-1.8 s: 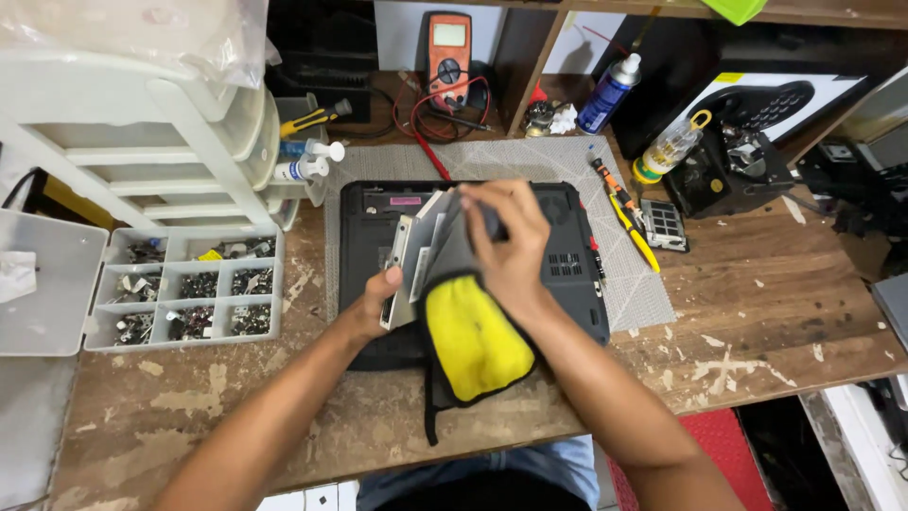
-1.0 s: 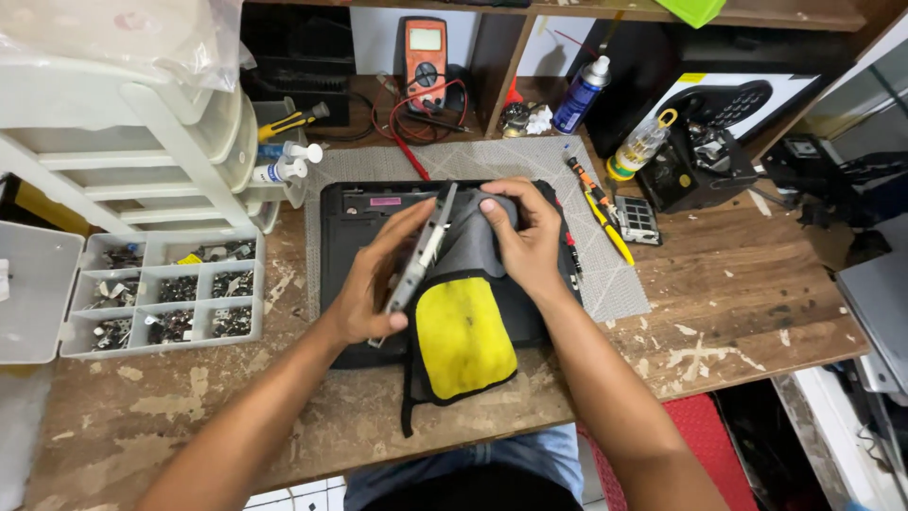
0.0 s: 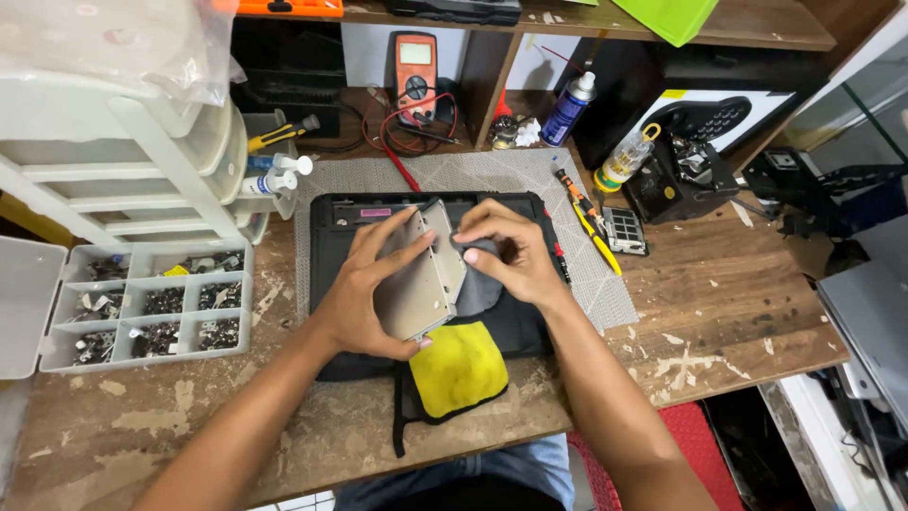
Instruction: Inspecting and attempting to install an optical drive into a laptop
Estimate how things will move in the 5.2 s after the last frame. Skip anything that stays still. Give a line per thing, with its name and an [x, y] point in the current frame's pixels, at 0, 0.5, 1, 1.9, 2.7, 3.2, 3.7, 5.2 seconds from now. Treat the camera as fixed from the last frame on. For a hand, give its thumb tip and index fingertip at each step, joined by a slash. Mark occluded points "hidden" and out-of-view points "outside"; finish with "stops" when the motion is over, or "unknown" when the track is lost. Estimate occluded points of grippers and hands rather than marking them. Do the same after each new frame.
silver optical drive: [423, 274] [411, 249] [410, 250] [427, 273] [435, 292] [425, 260] [412, 252] [408, 244]
left hand: [427, 353]/[433, 235] [428, 321]/[407, 209] [439, 324]/[411, 208] [432, 351]/[436, 233] [428, 368]/[451, 259] [437, 333]/[428, 227] [441, 320]/[409, 209] [441, 313]/[402, 205]
right hand: [461, 255]/[454, 241] [451, 281]/[451, 281] [464, 273]/[460, 267] [469, 237]/[460, 238] [473, 222]/[465, 212] [470, 251]/[464, 250] [461, 257]/[459, 261] [455, 262]/[456, 269]

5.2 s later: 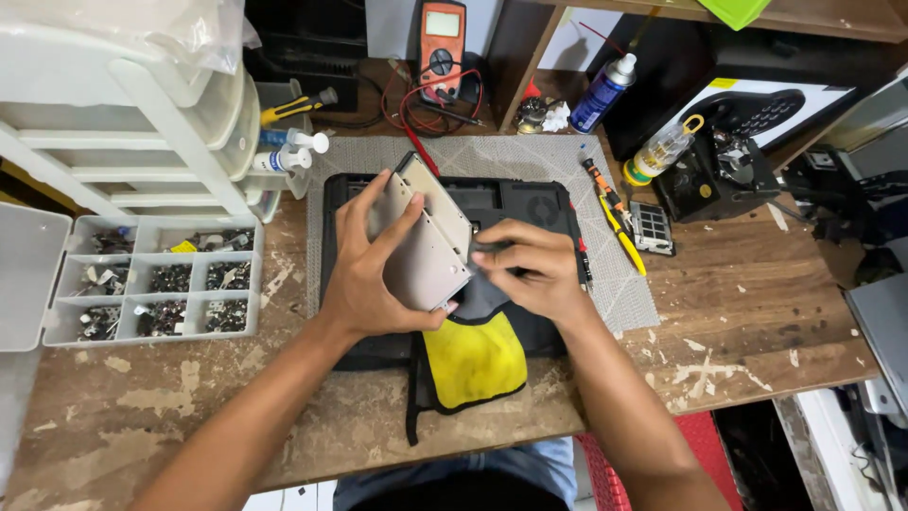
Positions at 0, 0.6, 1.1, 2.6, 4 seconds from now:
silver optical drive: [424, 236] [440, 262] [451, 271] [453, 224] [456, 219]
yellow and gray microfiber cloth: [472, 342] [471, 341] [478, 342] [480, 337] [502, 340]
left hand: [454, 310]/[421, 194] [447, 340]/[447, 222] [448, 341]/[463, 237] [488, 281]/[454, 174] [491, 277]/[441, 152]
right hand: [474, 258]/[475, 266] [482, 235]/[483, 243] [477, 209]/[472, 214] [496, 247]/[494, 243] [496, 274]/[490, 276]

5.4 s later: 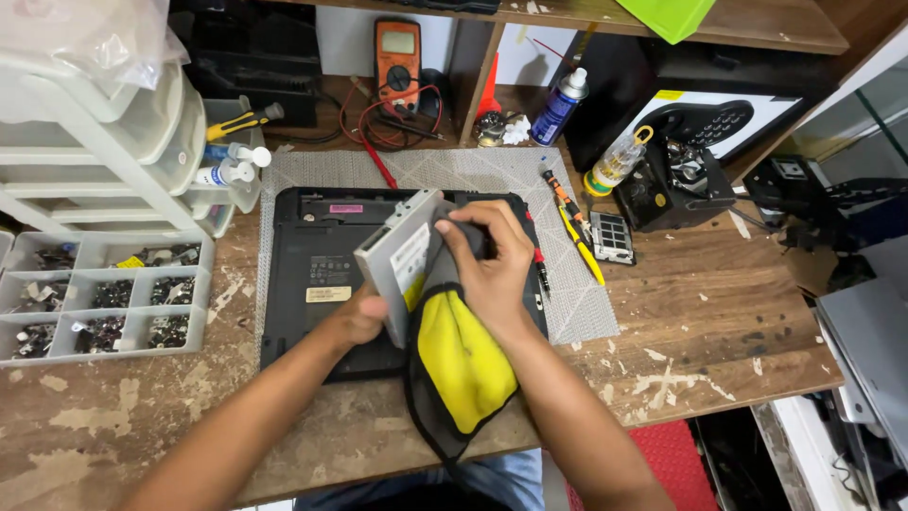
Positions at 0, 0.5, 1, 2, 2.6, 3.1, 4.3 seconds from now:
silver optical drive: [404, 264] [407, 268] [409, 261] [382, 246] [361, 239] [361, 239] [398, 263]
yellow and gray microfiber cloth: [460, 343] [460, 338] [443, 349] [424, 396] [424, 393] [437, 376] [434, 360]
left hand: [400, 312]/[432, 243] [370, 298]/[424, 252] [388, 291]/[428, 252] [345, 243]/[404, 215] [292, 233]/[385, 197] [278, 227]/[377, 185] [361, 253]/[430, 233]
right hand: [438, 220]/[452, 215] [453, 209]/[463, 207] [420, 235]/[425, 229] [365, 310]/[360, 312] [372, 305]/[360, 311] [419, 280]/[404, 283] [405, 251]/[401, 241]

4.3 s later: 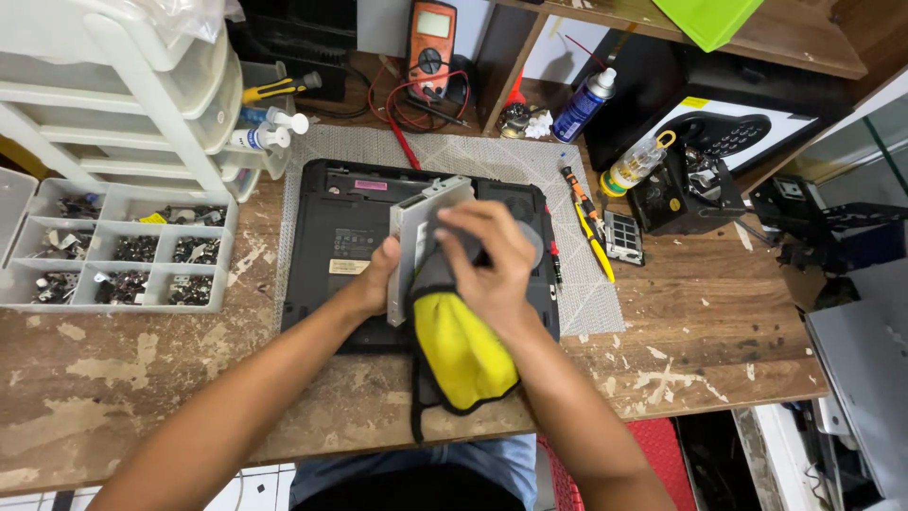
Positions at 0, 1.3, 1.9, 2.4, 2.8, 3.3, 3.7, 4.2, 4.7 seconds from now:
silver optical drive: [424, 241] [404, 221] [415, 223] [420, 218] [401, 231] [393, 223] [413, 220] [395, 218] [403, 238]
yellow and gray microfiber cloth: [461, 335] [438, 371] [424, 366] [405, 342] [429, 312] [432, 314] [420, 340] [438, 321] [443, 302]
left hand: [391, 227]/[455, 214] [346, 201]/[441, 196] [358, 199]/[442, 201] [376, 215]/[427, 208] [344, 217]/[416, 174] [329, 202]/[403, 161] [355, 194]/[434, 196] [316, 186]/[411, 156] [371, 199]/[442, 188]
right hand: [440, 227]/[440, 217] [387, 298]/[382, 301] [383, 269]/[380, 263] [400, 229]/[395, 222] [460, 194]/[454, 184] [463, 201]/[457, 189] [393, 233]/[388, 231] [459, 206]/[454, 197] [440, 190]/[451, 184]

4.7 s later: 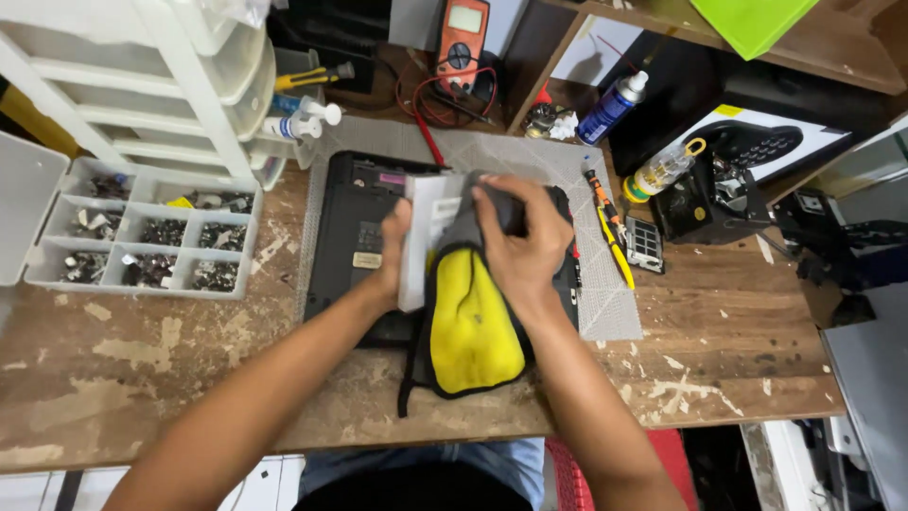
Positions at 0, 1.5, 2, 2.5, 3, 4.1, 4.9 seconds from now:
silver optical drive: [430, 234] [424, 230] [445, 251] [457, 241] [450, 228] [463, 260] [458, 246]
yellow and gray microfiber cloth: [471, 302] [451, 311] [474, 301] [476, 310] [475, 322] [475, 324] [475, 310]
left hand: [402, 193]/[472, 186] [413, 219]/[452, 200] [425, 253]/[490, 225] [448, 317]/[481, 183] [449, 300]/[470, 168] [454, 334]/[488, 205] [425, 312]/[485, 199]
right hand: [474, 189]/[488, 184] [453, 191]/[442, 186] [511, 185]/[496, 180] [506, 200]/[494, 197] [486, 240]/[473, 250] [514, 206]/[499, 204] [486, 213]/[487, 195]

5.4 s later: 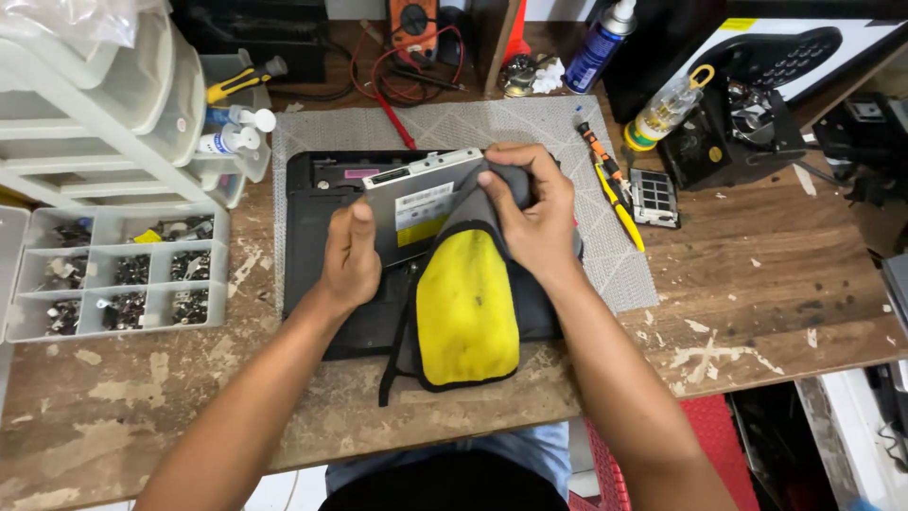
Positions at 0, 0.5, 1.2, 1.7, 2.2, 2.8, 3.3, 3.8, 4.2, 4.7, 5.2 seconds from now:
silver optical drive: [420, 207] [410, 215] [367, 187] [380, 188] [387, 190] [400, 218] [409, 227] [380, 206] [372, 203] [410, 238] [383, 216]
yellow and gray microfiber cloth: [467, 291] [460, 302] [455, 315] [466, 321] [458, 317] [466, 313] [471, 309] [461, 321] [463, 337] [475, 311] [472, 325]
left hand: [358, 207]/[393, 231] [405, 210]/[392, 211] [329, 166]/[337, 177] [341, 162]/[353, 176] [368, 199]/[364, 170] [449, 297]/[448, 247] [460, 318]/[399, 181] [438, 290]/[377, 123] [445, 288]/[380, 130] [455, 296]/[401, 151] [446, 299]/[392, 154]
right hand: [484, 174]/[493, 155] [469, 187]/[475, 179] [461, 203]/[469, 201] [491, 214]/[495, 206] [452, 201]/[448, 191] [466, 185]/[479, 175] [475, 171]/[485, 165] [453, 204]/[465, 200] [455, 220]/[466, 214] [476, 177]/[490, 178] [451, 210]/[462, 204]

